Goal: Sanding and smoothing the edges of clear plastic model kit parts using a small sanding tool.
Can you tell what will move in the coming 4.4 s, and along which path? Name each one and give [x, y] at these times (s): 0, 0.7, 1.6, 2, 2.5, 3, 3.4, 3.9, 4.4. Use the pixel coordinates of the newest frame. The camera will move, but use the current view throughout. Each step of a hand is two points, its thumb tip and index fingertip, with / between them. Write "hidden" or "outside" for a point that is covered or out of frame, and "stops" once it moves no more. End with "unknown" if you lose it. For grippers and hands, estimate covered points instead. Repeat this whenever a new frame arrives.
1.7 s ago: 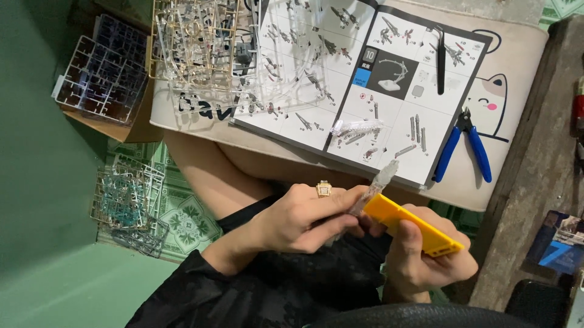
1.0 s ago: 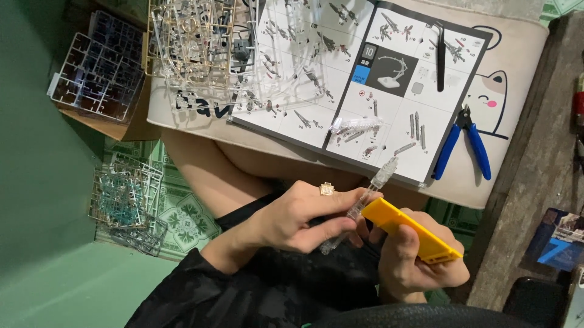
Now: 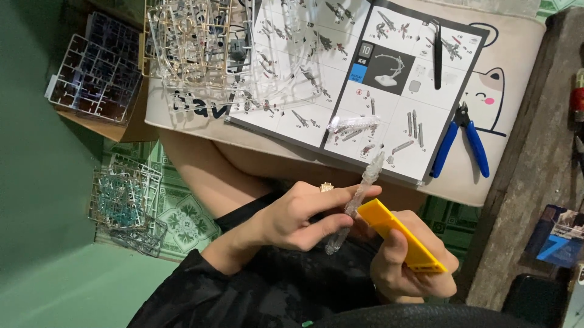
clear plastic model part: [356, 202] [352, 200] [348, 181] [348, 180] [349, 179] [350, 176] [351, 176] [343, 175] [350, 174]
flat yellow plastic tool: [401, 236] [401, 222] [404, 226] [389, 228] [384, 225] [382, 223] [389, 218] [386, 227] [379, 226]
left hand: [347, 225]/[375, 190] [343, 220]/[373, 190] [343, 203]/[368, 170] [341, 200]/[368, 167] [343, 197]/[368, 168] [343, 196]/[365, 164] [340, 195]/[368, 166] [338, 191]/[365, 165] [348, 193]/[366, 165]
right hand: [397, 229]/[393, 218] [391, 216]/[387, 209] [396, 219]/[397, 215] [377, 223]/[381, 212] [371, 212]/[372, 214] [369, 212]/[374, 210] [378, 210]/[380, 207] [379, 221]/[383, 217] [369, 214]/[370, 208]

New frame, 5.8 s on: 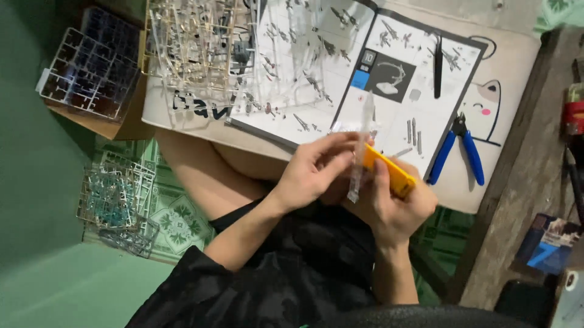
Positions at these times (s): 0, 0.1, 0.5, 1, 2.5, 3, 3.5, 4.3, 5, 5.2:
clear plastic model part: [361, 148] [360, 140] [358, 125] [351, 140] [332, 153] [313, 156] [306, 157] [306, 158] [291, 163] [283, 162]
flat yellow plastic tool: [389, 170] [392, 165] [398, 143] [394, 215] [375, 256] [366, 258] [372, 251] [359, 260] [363, 263] [349, 265]
left hand: [356, 158]/[367, 136] [351, 153]/[358, 127] [353, 126]/[361, 108] [337, 151]/[356, 119] [326, 154]/[352, 136] [312, 166]/[327, 148] [306, 172]/[322, 151] [291, 151]/[311, 134] [280, 167]/[304, 148] [277, 172]/[295, 164]
right hand: [380, 158]/[382, 164] [387, 152]/[384, 160] [394, 128]/[392, 126] [395, 211]/[393, 197] [379, 256]/[384, 235] [365, 262]/[375, 238] [371, 257]/[376, 229] [354, 260]/[365, 242] [357, 267]/[351, 244] [334, 265]/[340, 251]

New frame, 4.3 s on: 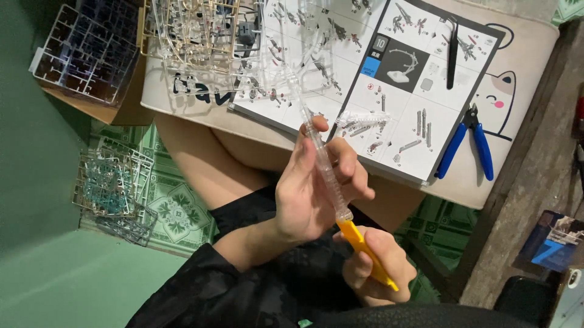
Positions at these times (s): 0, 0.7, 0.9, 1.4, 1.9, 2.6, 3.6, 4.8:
clear plastic model part: [318, 148] [305, 152] [298, 150] [276, 153] [286, 149] [282, 144] [311, 139] [327, 124]
flat yellow plastic tool: [367, 253] [371, 257] [356, 258] [352, 254] [357, 245] [370, 244] [379, 228] [380, 206]
left hand: [303, 140]/[325, 123] [293, 156]/[319, 137] [291, 160]/[311, 152] [282, 169]/[299, 162] [289, 167]/[308, 160] [285, 159]/[304, 155] [314, 150]/[329, 139] [308, 120]/[338, 126]
right hand: [362, 254]/[373, 235] [366, 260]/[359, 238] [340, 258]/[347, 244] [339, 242]/[346, 233] [343, 234]/[349, 224] [364, 235]/[364, 219] [374, 223]/[369, 206] [370, 200]/[359, 193]

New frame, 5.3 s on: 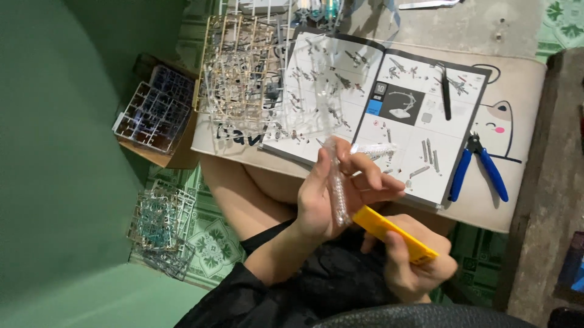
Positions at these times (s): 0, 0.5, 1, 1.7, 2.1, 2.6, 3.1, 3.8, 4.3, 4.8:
clear plastic model part: [331, 151] [333, 160] [337, 159] [322, 160] [318, 165] [323, 169] [326, 168] [335, 176] stops
flat yellow plastic tool: [394, 235] [417, 247] [408, 245] [375, 232] [370, 232] [370, 234] [370, 230] [374, 243] [372, 237] [369, 235]
left hand: [318, 149]/[342, 163] [338, 174]/[346, 151] [330, 168]/[357, 142] [315, 172]/[329, 176] [313, 175]/[328, 185] [318, 183]/[338, 184] [322, 178]/[340, 187] [330, 190]/[343, 198] [328, 182]/[343, 196] [323, 186]/[339, 199]
right hand: [387, 234]/[378, 229] [416, 247]/[408, 229] [391, 242]/[394, 235] [368, 226]/[371, 225] [363, 226]/[364, 223] [364, 230]/[370, 241] [361, 225]/[360, 227] [365, 235]/[367, 235] [361, 228]/[363, 236] [359, 230]/[359, 233]

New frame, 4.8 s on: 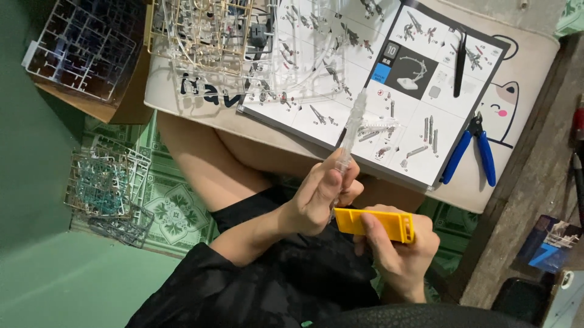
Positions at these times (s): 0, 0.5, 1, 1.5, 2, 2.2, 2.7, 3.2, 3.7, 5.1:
clear plastic model part: [345, 159] [348, 158] [348, 156] [347, 155] [357, 146] [359, 145] [360, 146] [363, 156] [361, 152] [363, 165]
flat yellow plastic tool: [374, 224] [374, 226] [376, 227] [375, 237] [399, 205] [396, 198] [395, 196] [409, 202] [397, 209] [400, 213]
left hand: [336, 176]/[347, 187] [341, 175]/[353, 183] [340, 176]/[350, 187] [339, 174]/[351, 189] [351, 159]/[365, 177] [354, 162]/[368, 172] [354, 159]/[369, 171] [358, 169]/[378, 186] [359, 172]/[380, 177] [370, 198]/[373, 184]
right hand: [364, 218]/[362, 220] [365, 219]/[363, 219] [369, 220]/[364, 223] [363, 227]/[365, 229] [391, 195]/[385, 198] [390, 190]/[388, 186] [383, 186]/[380, 182] [406, 197]/[397, 186] [391, 194]/[378, 197] [385, 200]/[378, 204]

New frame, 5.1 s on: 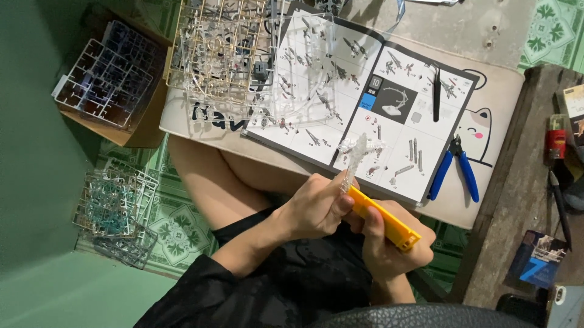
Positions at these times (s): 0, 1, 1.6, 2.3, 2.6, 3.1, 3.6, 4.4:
clear plastic model part: [349, 175] [349, 166] [344, 166] [342, 164] [343, 164] [342, 163] [343, 157] [342, 152]
flat yellow plastic tool: [383, 219] [384, 197] [378, 199] [372, 201] stops
left hand: [354, 202]/[360, 193] [344, 173]/[370, 160] [340, 157]/[378, 173] [336, 157]/[355, 176] [338, 160]/[360, 182] [338, 159]/[363, 182] [335, 157]/[362, 178] [335, 157]/[361, 178]
right hand: [369, 206]/[365, 211] [369, 188]/[367, 194] [367, 183]/[364, 200] [357, 187]/[361, 201] [361, 188]/[364, 201] [363, 190]/[365, 203] [362, 184]/[352, 204] [366, 188]/[357, 206]

